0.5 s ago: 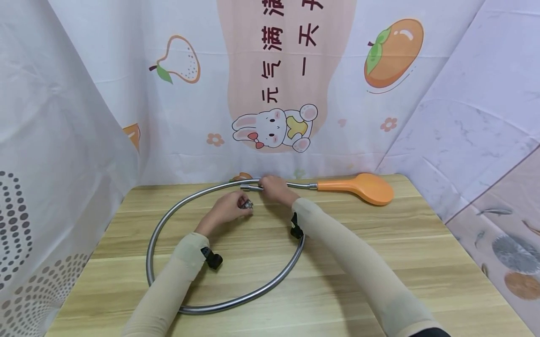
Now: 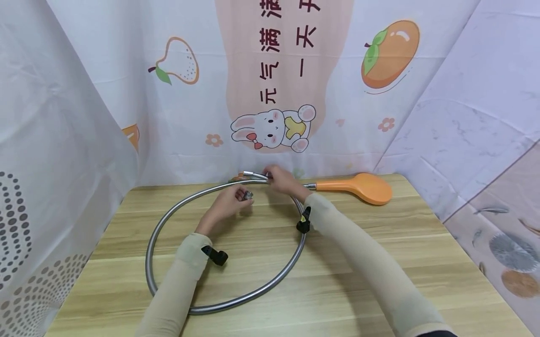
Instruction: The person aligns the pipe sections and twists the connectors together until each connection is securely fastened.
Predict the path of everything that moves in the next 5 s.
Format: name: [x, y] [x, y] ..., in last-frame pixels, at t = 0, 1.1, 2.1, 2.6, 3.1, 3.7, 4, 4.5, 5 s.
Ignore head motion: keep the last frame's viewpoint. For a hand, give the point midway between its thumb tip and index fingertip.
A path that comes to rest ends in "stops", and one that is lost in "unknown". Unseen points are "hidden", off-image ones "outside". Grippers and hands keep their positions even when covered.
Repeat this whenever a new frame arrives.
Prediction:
small chrome angle valve: [248, 196] [263, 158] [263, 155] [259, 154] stops
flexible metal shower hose: [228, 305] [242, 300] [241, 296] stops
left hand: [248, 198] [260, 153] stops
right hand: [264, 179] [298, 147] [291, 160] [289, 160] [288, 161] [285, 158] [285, 159] [281, 157] [281, 155]

